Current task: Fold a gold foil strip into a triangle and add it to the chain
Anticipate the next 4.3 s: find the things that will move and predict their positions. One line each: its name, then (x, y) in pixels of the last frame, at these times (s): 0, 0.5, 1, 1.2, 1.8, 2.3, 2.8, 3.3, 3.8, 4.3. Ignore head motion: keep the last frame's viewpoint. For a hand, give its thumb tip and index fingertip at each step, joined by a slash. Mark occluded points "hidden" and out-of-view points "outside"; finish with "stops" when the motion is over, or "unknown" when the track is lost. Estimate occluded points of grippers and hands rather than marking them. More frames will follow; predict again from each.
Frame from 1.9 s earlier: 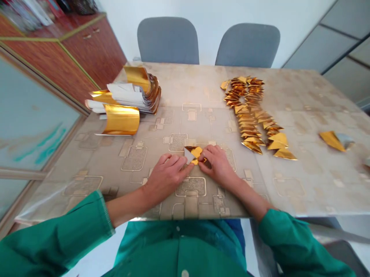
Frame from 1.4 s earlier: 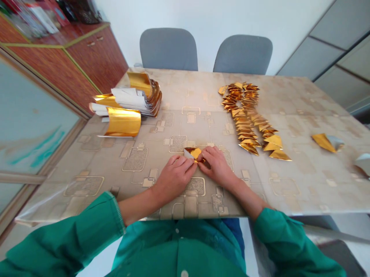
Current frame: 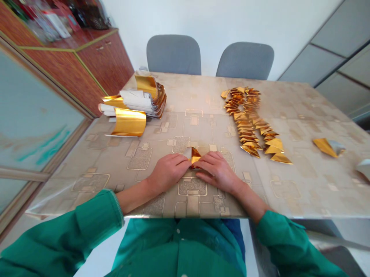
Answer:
left hand: (190, 165)/(190, 165) (184, 178)/(191, 174) (184, 178)/(191, 173) (185, 178)/(194, 172) (186, 179)/(192, 173) (186, 179)/(192, 173) (187, 180)/(192, 173) (186, 180)/(193, 173) (190, 183)/(195, 173) (188, 179)/(193, 172)
right hand: (196, 172)/(193, 167) (195, 170)/(194, 170) (194, 166)/(197, 168) (195, 166)/(198, 168) (194, 166)/(198, 167) (202, 163)/(200, 162) (200, 164)/(201, 161) (200, 164)/(200, 160) (202, 159)/(206, 158) (200, 162)/(200, 162)

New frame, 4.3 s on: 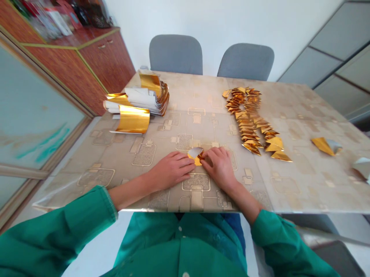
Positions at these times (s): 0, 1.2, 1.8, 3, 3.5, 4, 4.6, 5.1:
left hand: (191, 176)/(195, 169) (197, 172)/(199, 166) (196, 173)/(198, 168) (190, 157)/(191, 155) (189, 160)/(193, 158) (189, 158)/(190, 157) (190, 156)/(190, 157) (190, 150)/(189, 151)
right hand: (202, 159)/(202, 159) (203, 159)/(203, 156) (210, 151)/(210, 149) (202, 157)/(202, 158) (202, 157)/(199, 155) (201, 164)/(197, 156) (200, 160)/(198, 157) (202, 151)/(201, 154)

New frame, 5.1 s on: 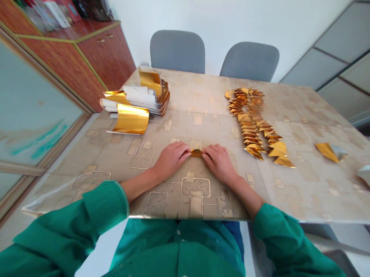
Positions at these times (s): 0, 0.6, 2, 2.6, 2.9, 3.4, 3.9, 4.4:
left hand: (191, 153)/(189, 154) (191, 156)/(192, 153) (192, 161)/(193, 161) (189, 154)/(189, 153) (191, 153)/(192, 155) (192, 155)/(194, 155) (190, 158)/(191, 156) (192, 159)/(191, 159)

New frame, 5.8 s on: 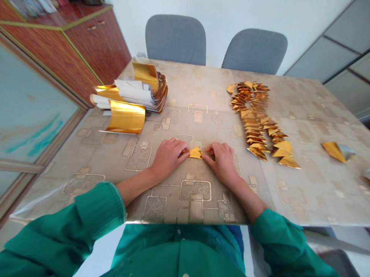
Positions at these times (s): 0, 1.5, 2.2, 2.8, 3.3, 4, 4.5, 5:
folded gold foil paper: (195, 154) (196, 152) (195, 152) (197, 152) (197, 152) (196, 152) (198, 148) (199, 144)
left hand: (189, 153)/(187, 153) (181, 158)/(198, 157) (179, 157)/(192, 157) (191, 151)/(196, 149) (189, 151)/(197, 148) (190, 158)/(192, 156) (191, 149)/(190, 150) (188, 139)/(190, 136)
right hand: (203, 154)/(207, 153) (201, 155)/(199, 151) (201, 153)/(202, 150) (204, 150)/(205, 146) (205, 152)/(205, 147) (203, 153)/(204, 147) (199, 153)/(200, 148) (208, 147)/(207, 150)

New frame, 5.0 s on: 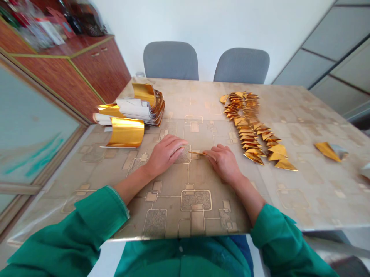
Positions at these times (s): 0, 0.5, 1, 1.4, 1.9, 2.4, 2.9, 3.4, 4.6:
left hand: (186, 149)/(188, 146) (188, 153)/(193, 155) (197, 156)/(197, 143) (194, 154)/(195, 145) (195, 158)/(198, 151) (192, 160)/(195, 151) (192, 159)/(195, 152) (193, 158)/(196, 156) (193, 156)/(194, 149)
right hand: (206, 156)/(205, 158) (201, 157)/(200, 160) (198, 155)/(197, 154) (193, 159)/(192, 155) (199, 157)/(196, 151) (199, 158)/(197, 153) (200, 159)/(196, 154) (199, 158)/(198, 154) (209, 155)/(205, 155)

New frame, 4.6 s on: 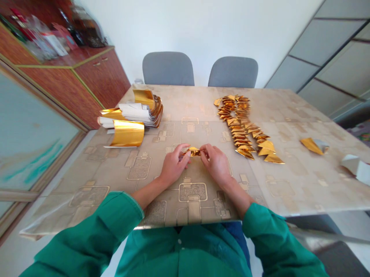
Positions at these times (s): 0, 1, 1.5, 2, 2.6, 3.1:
folded gold foil paper: (194, 152) (253, 168) (247, 159) stops
left hand: (189, 153)/(190, 148) (189, 156)/(192, 155) (189, 157)/(192, 156) (189, 157)/(192, 156) (181, 155)/(185, 153) (166, 164)/(171, 159)
right hand: (203, 152)/(200, 153) (264, 170)/(263, 171) (257, 161)/(257, 161) (262, 161)/(261, 164) unknown

